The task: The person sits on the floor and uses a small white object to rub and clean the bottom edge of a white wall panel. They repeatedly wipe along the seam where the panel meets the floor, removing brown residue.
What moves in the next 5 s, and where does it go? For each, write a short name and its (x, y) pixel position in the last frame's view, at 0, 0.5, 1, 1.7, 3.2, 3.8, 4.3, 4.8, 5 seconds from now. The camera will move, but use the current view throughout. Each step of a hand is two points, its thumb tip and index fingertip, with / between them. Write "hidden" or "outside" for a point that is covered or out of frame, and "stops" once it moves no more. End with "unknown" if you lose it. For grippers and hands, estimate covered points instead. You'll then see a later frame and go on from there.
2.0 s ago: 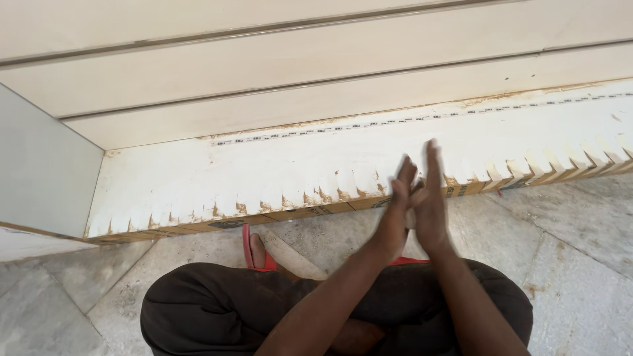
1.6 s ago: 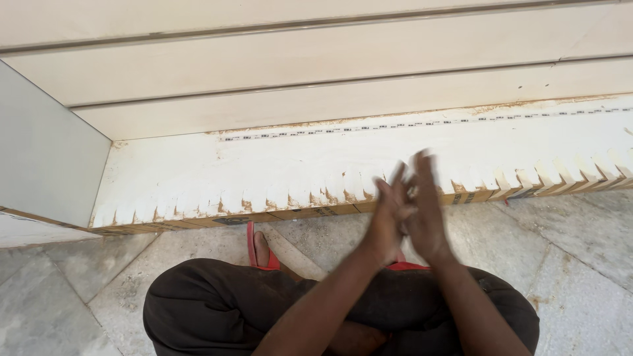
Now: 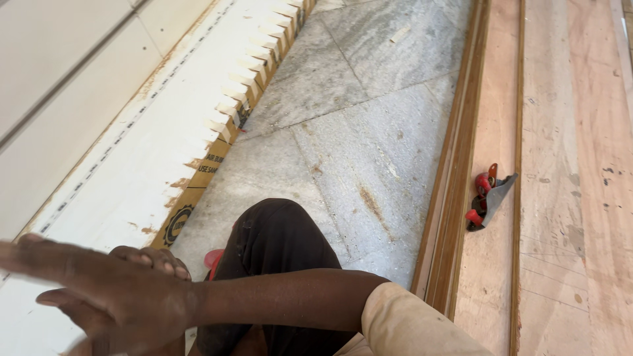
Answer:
small ball of white masking tape: hidden hidden hidden (317, 198) (474, 159) (536, 144) (535, 144) (531, 144) (539, 140)
metal hand plane with red handles: (491, 198) (491, 198) (491, 198) (497, 161) (568, 144) (574, 132) (580, 132) (571, 132) (589, 121)
left hand: (150, 224)/(188, 194) (23, 288)/(132, 217) (106, 222)/(174, 181) (321, 167)/(333, 174) (490, 156)/(493, 159) (550, 144)/(540, 150) (544, 141)/(542, 147) (540, 138)/(536, 146) (548, 138)/(544, 141)
right hand: (80, 310)/(41, 240) (85, 329)/(48, 265) (113, 223)/(125, 208) (455, 198)/(461, 185) (570, 163)/(571, 161) (571, 154)/(566, 156) (561, 157)/(577, 154) (566, 158)/(569, 156) (578, 141)/(588, 140)

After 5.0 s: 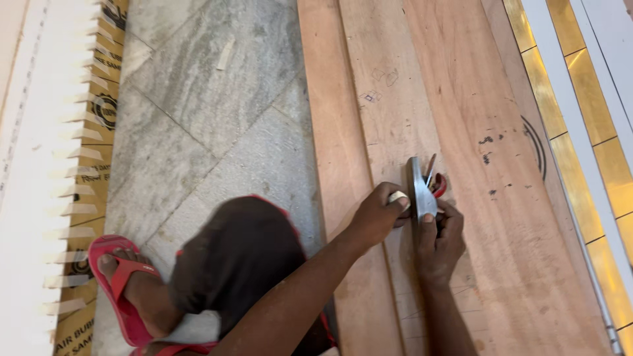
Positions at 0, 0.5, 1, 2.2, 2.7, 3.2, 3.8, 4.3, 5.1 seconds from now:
small ball of white masking tape: (398, 199) (369, 219) hidden (325, 174) (356, 161) (323, 159) (216, 167) (183, 156) (128, 178)
metal hand plane with red handles: (423, 196) (434, 208) (423, 203) (336, 153) (388, 164) (384, 147) (424, 144) stops
short strip of masking tape: (225, 54) (225, 54) (225, 54) (225, 54) (225, 54) (225, 54) (225, 54) (225, 54) (179, 85)
left hand: (403, 197)/(403, 194) (382, 224)/(386, 212) (311, 224)/(322, 217) (333, 176)/(335, 166) (359, 170)/(359, 152) (327, 168)/(336, 152) (218, 166)/(218, 156) (184, 154)/(185, 148) (121, 181)/(118, 166)
right hand: (428, 209)/(439, 198) (426, 237)/(438, 221) (422, 236)/(420, 224) (332, 184)/(339, 174) (369, 201)/(377, 179) (372, 177)/(388, 158) (238, 164)/(237, 157) (204, 134)/(207, 133) (150, 78)/(153, 83)

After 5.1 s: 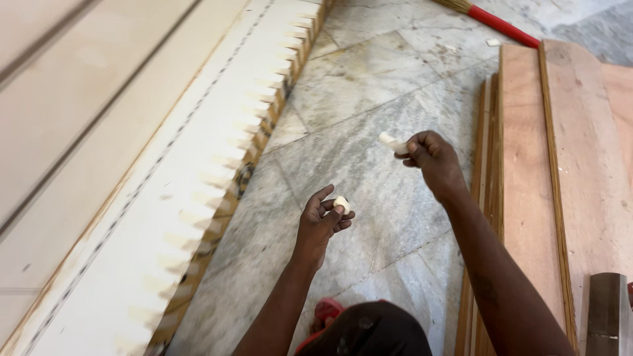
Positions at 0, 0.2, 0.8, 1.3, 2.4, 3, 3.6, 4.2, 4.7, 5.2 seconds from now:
small ball of white masking tape: (341, 205) (309, 258) outside (220, 328) (212, 345) (204, 343) outside outside outside outside
short strip of masking tape: (393, 143) (323, 234) outside outside outside hidden hidden hidden hidden hidden
left hand: (342, 208)/(333, 189) (311, 267)/(283, 216) outside/(224, 329) (211, 336)/(226, 322) outside/(205, 326) (190, 343)/(213, 324) outside/(194, 321) outside/(138, 324) outside/(45, 314) outside
right hand: (411, 144)/(408, 148) (351, 212)/(349, 213) (231, 336)/(241, 328) outside/(216, 325) (229, 331)/(222, 323) (206, 344)/(206, 311) outside/(166, 344) outside outside outside

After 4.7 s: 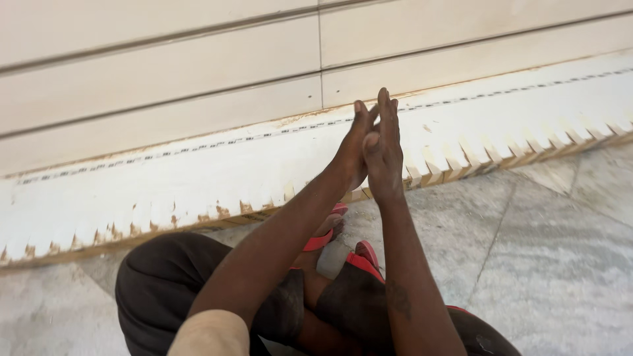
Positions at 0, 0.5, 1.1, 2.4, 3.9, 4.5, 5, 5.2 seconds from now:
small ball of white masking tape: (373, 191) (338, 171) (281, 183) (273, 183) hidden (264, 180) (273, 196) (276, 198)
long strip of masking tape: hidden hidden hidden (285, 195) (282, 190) (289, 221) (287, 204) (295, 195)
left hand: (354, 106)/(380, 109) (319, 128)/(347, 127) (276, 161)/(290, 165) (270, 174)/(275, 171) (267, 170)/(273, 169) (267, 180)/(273, 173) (259, 175)/(286, 188) (279, 191)/(293, 196)
right hand: (375, 145)/(383, 105) (352, 162)/(348, 115) (269, 158)/(278, 137) (288, 184)/(288, 183) (285, 184)/(287, 183) (290, 238)/(292, 238) (311, 190)/(308, 193) (312, 184)/(310, 186)

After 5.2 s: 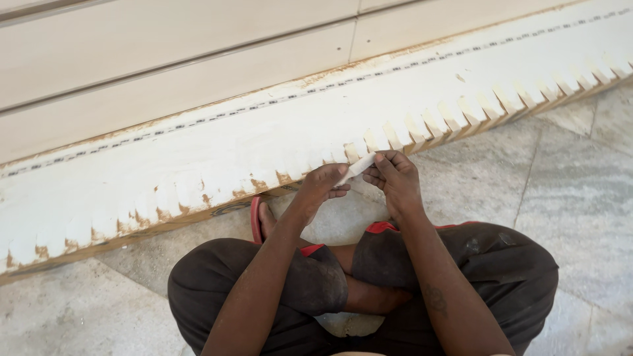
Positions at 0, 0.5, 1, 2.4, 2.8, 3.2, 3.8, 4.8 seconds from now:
small ball of white masking tape: (331, 175) (344, 180) (352, 183) (350, 177) (349, 181) (356, 180) (351, 184) hidden
long strip of masking tape: (356, 169) (366, 172) (367, 178) (359, 174) hidden hidden hidden hidden
left hand: (341, 167)/(347, 171) (350, 179)/(349, 171) (344, 177)/(348, 172) (341, 170)/(349, 168) (339, 173)/(350, 173) (353, 172)/(352, 171) (347, 179)/(347, 162) (323, 159)/(326, 168)
right hand: (379, 155)/(374, 158) (371, 162)/(381, 159) (361, 172)/(366, 171) (368, 169)/(367, 167) (364, 173)/(362, 170) (366, 171)/(367, 169) (352, 177)/(360, 163) (357, 145)/(356, 143)

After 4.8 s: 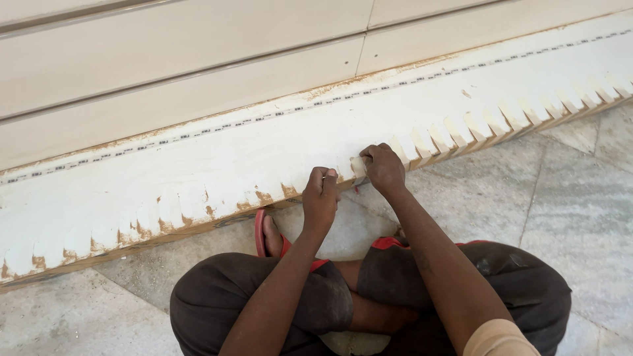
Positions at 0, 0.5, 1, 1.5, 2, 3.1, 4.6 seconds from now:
small ball of white masking tape: hidden hidden hidden hidden hidden (326, 179) (342, 188)
strip of masking tape: (358, 166) (356, 168) (358, 169) (361, 168) (365, 170) (358, 197) (357, 180)
left hand: (332, 172)/(335, 181) (338, 176)/(341, 179) (336, 174)/(339, 177) (334, 172)/(338, 178) (335, 170)/(339, 176) (332, 180)/(335, 172) (362, 194)/(354, 176)
right hand: (366, 157)/(365, 156) (363, 160)/(363, 160) (366, 160)/(365, 158) (375, 152)/(375, 153) (369, 167)/(368, 165) (362, 210)/(361, 210) (372, 171)/(369, 172)

